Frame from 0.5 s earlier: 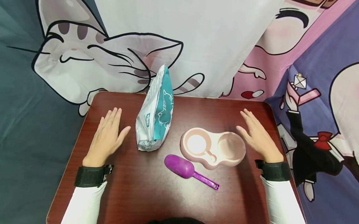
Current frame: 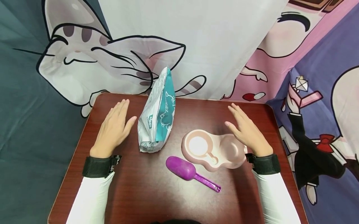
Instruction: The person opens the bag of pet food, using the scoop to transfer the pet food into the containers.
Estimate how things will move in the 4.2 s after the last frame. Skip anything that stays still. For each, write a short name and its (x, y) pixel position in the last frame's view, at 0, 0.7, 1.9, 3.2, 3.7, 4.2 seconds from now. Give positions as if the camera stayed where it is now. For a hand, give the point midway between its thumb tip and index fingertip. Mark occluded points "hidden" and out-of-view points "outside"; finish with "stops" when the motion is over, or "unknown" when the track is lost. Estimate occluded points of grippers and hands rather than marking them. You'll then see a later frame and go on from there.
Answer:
left hand: (127, 109) (138, 96) (160, 72) (161, 74) (159, 74) (158, 74)
right hand: (223, 115) (206, 100) (173, 80) (162, 75) stops

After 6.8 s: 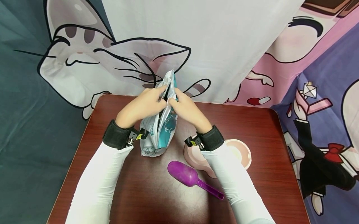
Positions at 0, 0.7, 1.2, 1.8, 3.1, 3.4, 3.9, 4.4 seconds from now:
white and teal pet food bag: (160, 119) (159, 119) (162, 119) (163, 120) (150, 119) (149, 117) (151, 122) (151, 120)
left hand: (161, 92) (157, 88) (148, 86) (139, 85) (138, 83) (143, 92) (144, 105) (141, 103)
right hand: (164, 95) (170, 95) (181, 93) (189, 98) (169, 123) (164, 127) (168, 133) (163, 133)

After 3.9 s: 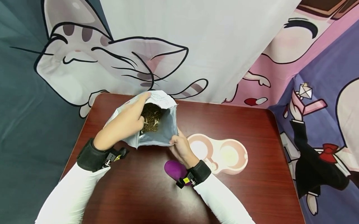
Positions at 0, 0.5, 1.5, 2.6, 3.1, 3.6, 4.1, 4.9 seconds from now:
purple plastic scoop: (179, 172) (179, 172) (179, 172) (179, 172) (179, 172) (179, 172) (179, 172) (188, 178)
left hand: (141, 103) (138, 102) (147, 92) (138, 94) stops
right hand: (165, 132) (160, 132) (163, 126) (191, 137) (201, 150) (201, 167) (195, 181) (194, 183)

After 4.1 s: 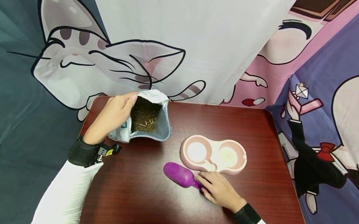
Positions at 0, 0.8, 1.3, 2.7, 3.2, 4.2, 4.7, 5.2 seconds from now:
purple plastic scoop: (186, 178) (185, 178) (184, 171) (182, 172) (193, 152) (197, 129) (183, 131) (172, 128)
right hand: (194, 182) (193, 184) (192, 180) (188, 178) (200, 163) (210, 141) (198, 139) (189, 137)

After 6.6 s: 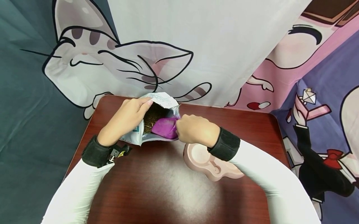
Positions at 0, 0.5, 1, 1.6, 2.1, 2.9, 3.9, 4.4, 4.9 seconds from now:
purple plastic scoop: (167, 128) (162, 128) (158, 128) (157, 127) (156, 126) (157, 123) (164, 120) (164, 124) (183, 124)
right hand: (179, 135) (171, 132) (166, 131) (163, 133) (161, 134) (163, 131) (173, 134) (176, 133) (196, 134)

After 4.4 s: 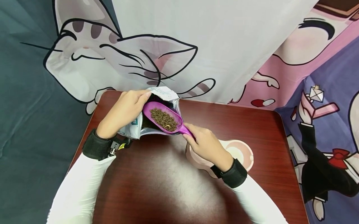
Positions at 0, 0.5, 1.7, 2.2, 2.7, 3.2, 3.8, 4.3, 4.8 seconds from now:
purple plastic scoop: (167, 121) (186, 121) (221, 145) (221, 150) (221, 149) (221, 147) (223, 143) (226, 138) (217, 129)
right hand: (179, 130) (199, 132) (232, 150) (234, 159) (233, 155) (234, 150) (238, 147) (236, 144) (231, 137)

